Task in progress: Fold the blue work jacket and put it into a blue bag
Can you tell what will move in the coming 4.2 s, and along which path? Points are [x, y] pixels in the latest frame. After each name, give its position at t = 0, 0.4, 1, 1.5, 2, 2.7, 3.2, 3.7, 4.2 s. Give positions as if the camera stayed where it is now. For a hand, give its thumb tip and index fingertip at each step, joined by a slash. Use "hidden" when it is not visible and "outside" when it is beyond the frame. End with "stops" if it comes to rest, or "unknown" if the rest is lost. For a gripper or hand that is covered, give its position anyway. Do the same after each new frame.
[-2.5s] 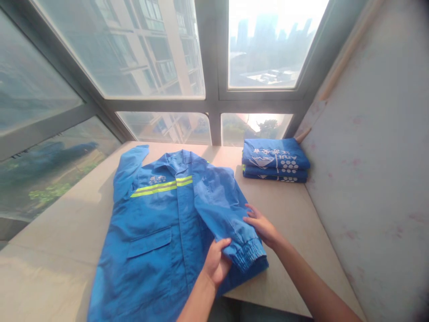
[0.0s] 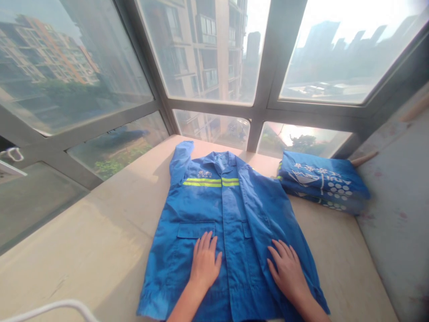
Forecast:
blue work jacket with yellow stripes: [225, 231] [225, 228] [224, 219] [224, 218] stops
left hand: [218, 252]/[217, 237] [229, 202]/[228, 191] [223, 173]/[223, 167] [225, 172]/[226, 167] [226, 164]/[225, 161] [231, 164]/[228, 164] [223, 167]/[222, 166] [226, 164]/[224, 166] [220, 166]/[222, 164]
right hand: [271, 260]/[267, 248] [262, 253]/[255, 241] [262, 251]/[256, 240] stops

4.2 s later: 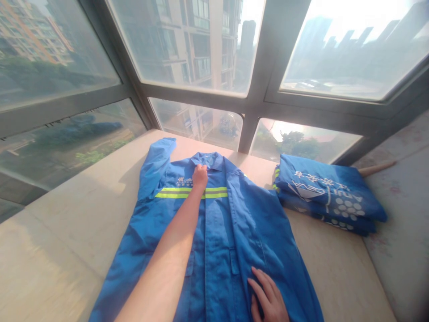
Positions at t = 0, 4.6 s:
blue work jacket with yellow stripes: [206, 241] [200, 254]
left hand: [206, 172]/[208, 169] [135, 204]/[135, 207]

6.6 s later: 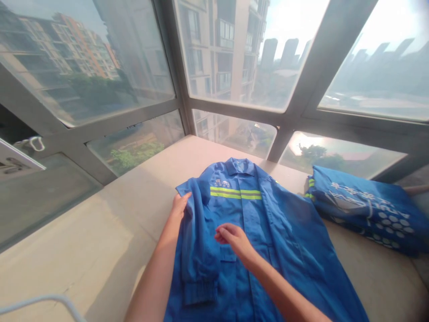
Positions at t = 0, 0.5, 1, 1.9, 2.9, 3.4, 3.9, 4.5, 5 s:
blue work jacket with yellow stripes: [248, 241] [241, 236] [243, 234] [254, 265] [253, 265] [252, 259] [249, 243] [253, 249] [244, 237]
right hand: [217, 233]/[214, 238] [205, 167]/[206, 169] unknown

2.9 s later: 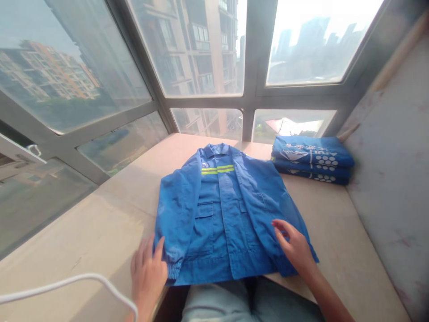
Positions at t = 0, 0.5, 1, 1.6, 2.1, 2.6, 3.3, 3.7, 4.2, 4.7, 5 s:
blue work jacket with yellow stripes: [223, 213] [222, 209] [219, 198] [218, 198] [217, 196] [217, 196] [207, 199] [208, 198] [210, 198] [233, 203] [231, 202]
left hand: [160, 257]/[163, 239] [187, 234]/[186, 220] [179, 226]/[177, 215] [272, 254]/[272, 233] [294, 248]/[291, 230] [290, 242]/[289, 230] [222, 231]/[220, 229] [222, 234]/[225, 222] [251, 239]/[250, 222] [244, 240]/[248, 229] [185, 240]/[180, 233]
right hand: [274, 231]/[269, 224] [265, 234]/[258, 220] [269, 228]/[266, 218] [283, 226]/[279, 216] [276, 189]/[281, 181] [268, 168]/[268, 168] [215, 178]/[217, 176] [226, 179]/[224, 175] [228, 180]/[226, 175] [248, 181]/[245, 176] [249, 181]/[245, 176]

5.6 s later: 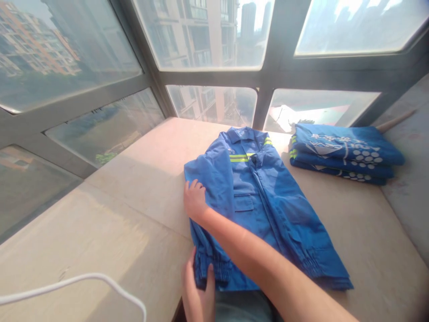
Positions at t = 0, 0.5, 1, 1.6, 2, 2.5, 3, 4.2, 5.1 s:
blue work jacket with yellow stripes: [253, 207] [261, 208] [268, 200] [265, 199] [264, 200] [266, 198] [269, 199] [267, 200] [269, 209]
left hand: [206, 262]/[195, 248] [227, 272]/[229, 253] [268, 272]/[282, 246] [270, 266]/[286, 245] [278, 264]/[288, 248] [247, 261]/[267, 241] [252, 267]/[273, 245] [245, 261]/[263, 243] [252, 259]/[261, 250]
right hand: [187, 194]/[189, 182] [217, 179]/[214, 164] [254, 183]/[251, 170] [232, 165]/[237, 153] [235, 167]/[238, 156] [280, 212]/[273, 199] [280, 234]/[273, 218] [267, 273]/[266, 239] [271, 285]/[261, 260]

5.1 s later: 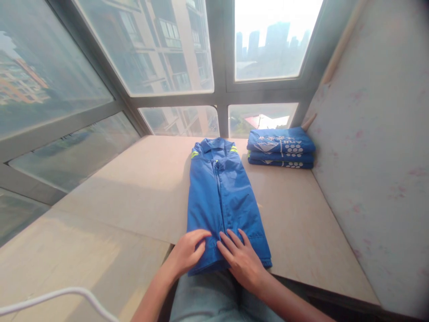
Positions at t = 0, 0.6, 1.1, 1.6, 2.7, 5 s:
blue work jacket with yellow stripes: [221, 201] [224, 211] [223, 217] [213, 194] [221, 220] [215, 196]
left hand: [205, 242]/[214, 234] [225, 213]/[227, 200] [224, 222]/[228, 207] [183, 196]/[192, 200] [196, 288]/[205, 272] [185, 205]/[189, 208]
right hand: [225, 262]/[215, 243] [226, 273]/[216, 263] [229, 276]/[221, 267] [230, 157]/[229, 157] [267, 287]/[252, 265] [246, 196]/[244, 199]

